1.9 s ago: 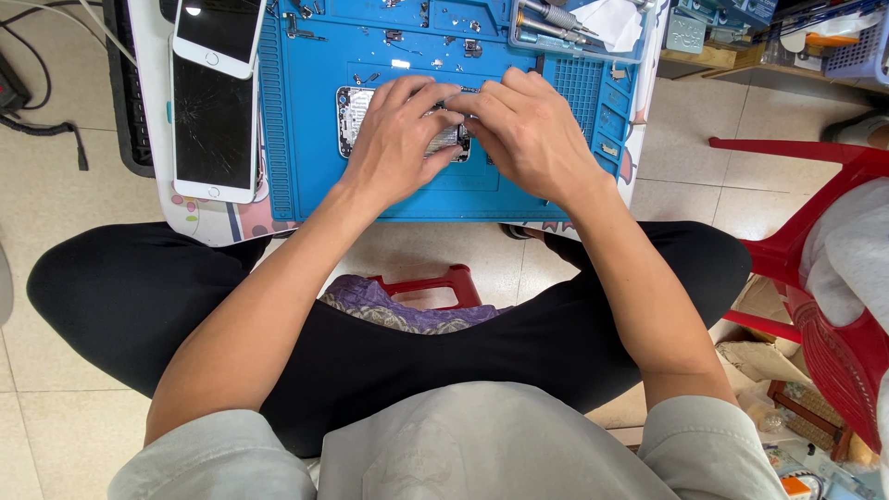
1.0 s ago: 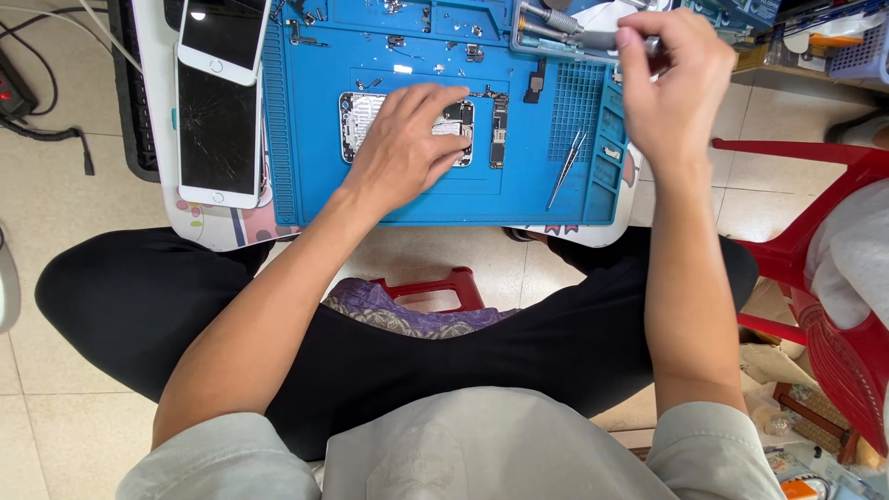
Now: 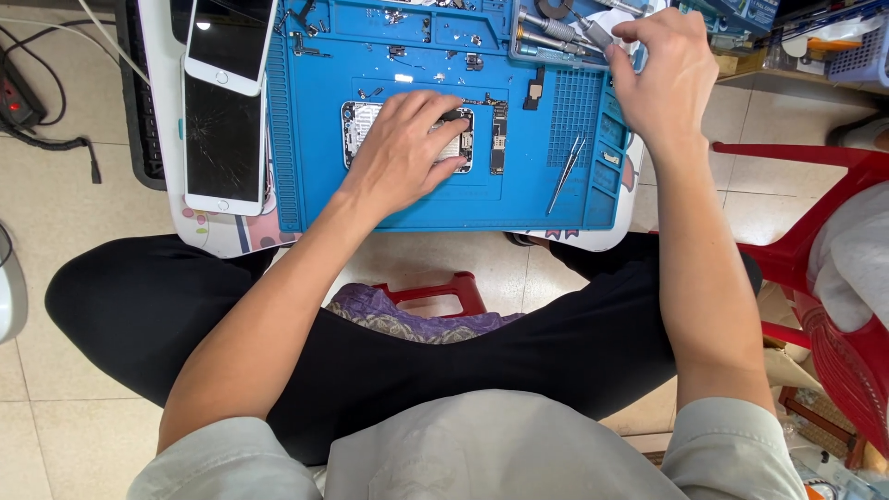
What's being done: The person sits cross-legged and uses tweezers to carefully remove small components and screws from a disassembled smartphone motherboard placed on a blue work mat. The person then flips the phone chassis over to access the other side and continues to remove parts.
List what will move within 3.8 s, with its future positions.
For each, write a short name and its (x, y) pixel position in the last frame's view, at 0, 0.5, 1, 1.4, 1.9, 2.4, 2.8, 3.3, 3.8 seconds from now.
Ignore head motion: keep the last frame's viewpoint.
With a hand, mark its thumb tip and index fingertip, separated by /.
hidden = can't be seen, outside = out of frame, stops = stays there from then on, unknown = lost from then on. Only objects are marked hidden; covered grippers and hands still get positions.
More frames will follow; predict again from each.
curved metal tweezers: (567, 172) (567, 172) (570, 172) (537, 139) (495, 145) (493, 143) (491, 143) (493, 152) (483, 154)
left hand: (463, 160)/(465, 124) (453, 175)/(459, 117) stops
right hand: (613, 43)/(622, 30) (553, 145)/(578, 161) (572, 168)/(574, 183) (538, 154)/(542, 143) (495, 148)/(498, 144) (494, 146)/(495, 143) (493, 146)/(495, 144) (499, 154)/(502, 154) (499, 156)/(501, 170)

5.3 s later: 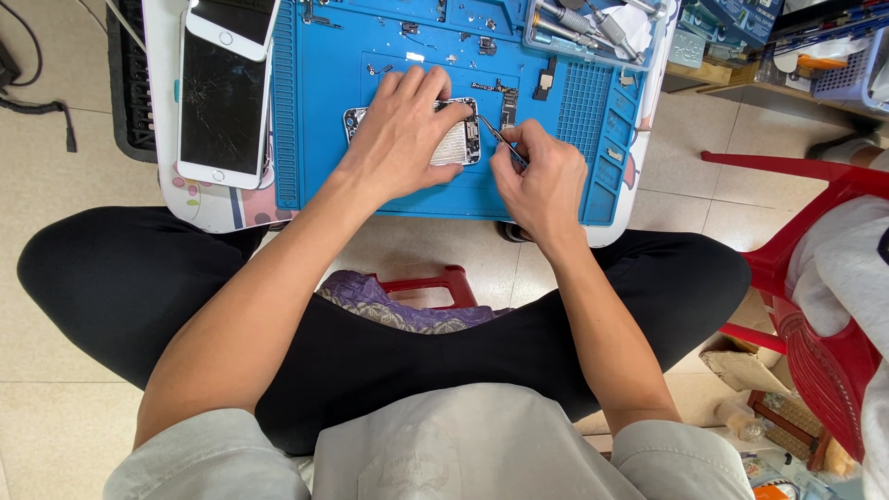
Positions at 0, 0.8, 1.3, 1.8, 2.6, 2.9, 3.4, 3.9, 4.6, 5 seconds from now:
silver phone chassis: (411, 136) (410, 150) (409, 152) (413, 160) (414, 160) (414, 159) (421, 159) stops
curved metal tweezers: (506, 142) (500, 147) (499, 145) (505, 145) (503, 144) (502, 144) (503, 150) (495, 143) (513, 152) (493, 171)
left hand: (461, 167)/(463, 108) (454, 174)/(449, 101) (457, 173)/(455, 103) (444, 138)/(457, 108) (441, 138)/(456, 106) (435, 142)/(455, 106) (443, 141)/(453, 121) (448, 139)/(455, 127) (439, 141)/(443, 133) (438, 141)/(443, 132)
right hand: (505, 142)/(506, 144) (499, 147)/(501, 146) (500, 149)/(497, 146) (503, 150)/(501, 143) (500, 143)/(495, 136) (496, 143)/(490, 138) (504, 148)/(498, 147) (508, 145)/(499, 141) (506, 148)/(500, 151) (497, 168)/(495, 170)

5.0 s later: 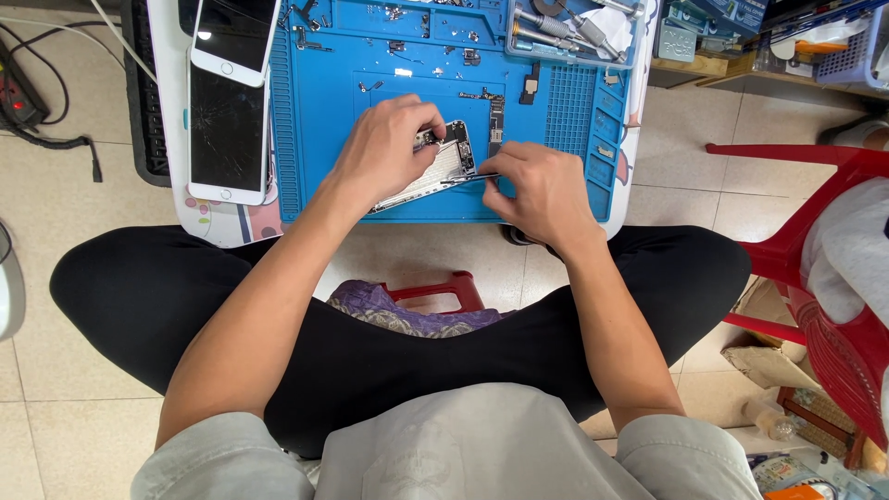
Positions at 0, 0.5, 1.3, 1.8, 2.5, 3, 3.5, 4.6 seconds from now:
silver phone chassis: (414, 167) (413, 166) (418, 170) (418, 170) (418, 170) (418, 170) (417, 166) (444, 173)
curved metal tweezers: (482, 176) (503, 160) (502, 137) (506, 136) (506, 140) (509, 138) (523, 132) (511, 144)
left hand: (430, 151)/(433, 143) (434, 149)/(440, 134) (471, 131)/(478, 118) (473, 128)/(473, 117) (465, 114)/(468, 105) (468, 120)/(474, 108) (440, 117)/(439, 118) (437, 123)/(441, 99)
right hand: (486, 173)/(484, 175) (504, 157)/(490, 157) (507, 144)/(498, 138) (512, 143)/(501, 136) (510, 140)/(501, 132) (518, 141)/(507, 135) (534, 137)/(524, 135) (504, 142)/(501, 132)

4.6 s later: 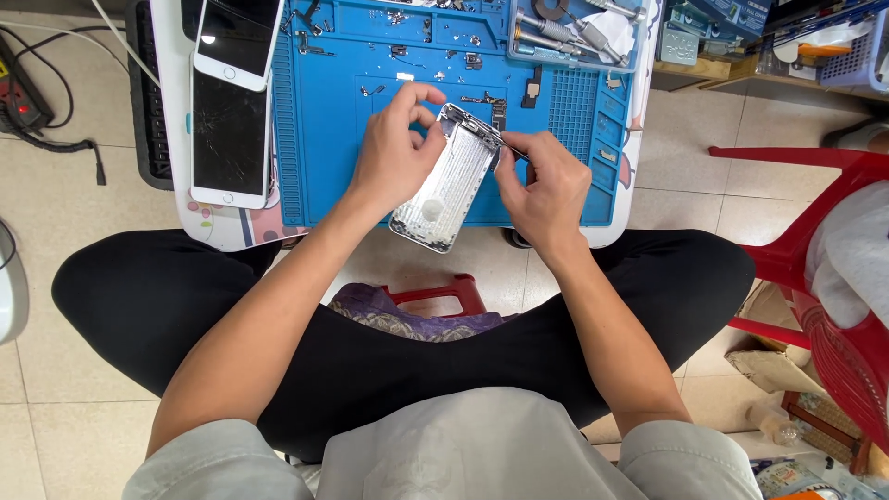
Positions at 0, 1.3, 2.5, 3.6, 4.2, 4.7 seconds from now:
silver phone chassis: (444, 178) (446, 192) (442, 193) (443, 189) (438, 197) (443, 210)
curved metal tweezers: (511, 149) (491, 143) (495, 151) (503, 150) (536, 121) (509, 142)
left hand: (437, 128)/(441, 104) (442, 126)/(457, 118) (445, 127)/(458, 118) (445, 128)/(464, 112) (449, 128)/(463, 130) (454, 142)/(471, 134)
right hand: (505, 147)/(501, 137) (498, 153)/(488, 147) (504, 152)/(493, 145) (505, 145)/(500, 142) (537, 135)/(541, 121) (482, 147)/(494, 181)

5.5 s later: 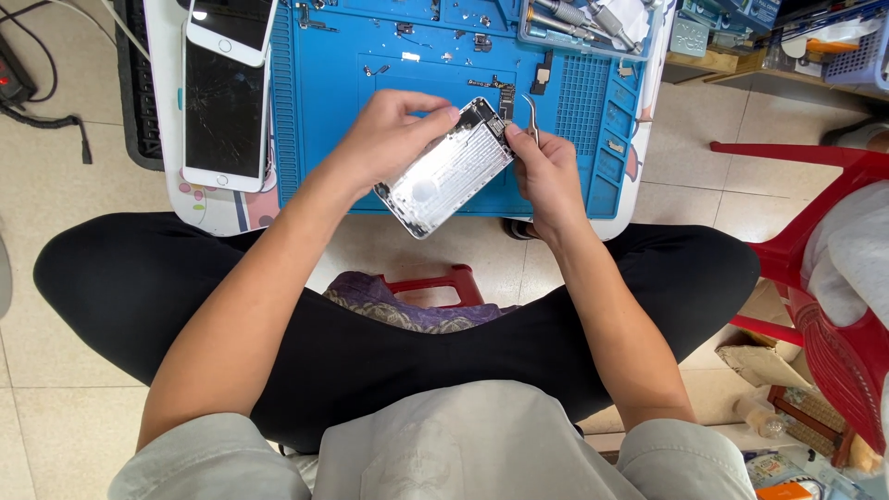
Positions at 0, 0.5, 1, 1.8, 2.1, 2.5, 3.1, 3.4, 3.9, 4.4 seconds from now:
silver phone chassis: (444, 168) (422, 151) (430, 153) (464, 113) (448, 123) (419, 126) (435, 122) stops
curved metal tweezers: (533, 128) (585, 110) (597, 113) (533, 117) (489, 116) (449, 115) (484, 132) (451, 161) (427, 169) (424, 170)
left hand: (459, 111)/(466, 118) (428, 117)/(440, 110) (432, 118)/(442, 113) (437, 140)/(434, 118) (409, 153)/(392, 74) (383, 144)/(395, 94) (387, 134)/(395, 105) stops
right hand: (510, 126)/(510, 151) (577, 104)/(569, 100) (593, 117)/(586, 114) (499, 120)/(497, 118) (483, 118)/(477, 109) (451, 106)/(442, 107) (485, 139)/(482, 132) (444, 167)/(431, 161) (416, 175)/(408, 147) (413, 174)/(409, 148)

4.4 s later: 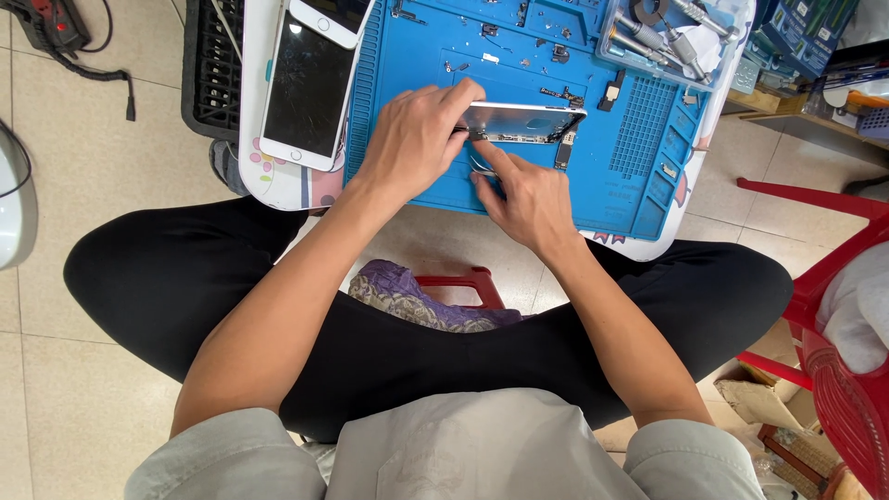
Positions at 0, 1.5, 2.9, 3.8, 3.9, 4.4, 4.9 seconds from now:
curved metal tweezers: (488, 169) (563, 6) (585, 147) (548, 178) (548, 179) (538, 178) (495, 165)
right hand: (476, 172)/(476, 146) (550, 2)/(551, 0) (580, 144)/(579, 142) (552, 179)/(547, 176) (548, 179)/(545, 175) (542, 180)/(540, 174) (504, 167)/(503, 166)

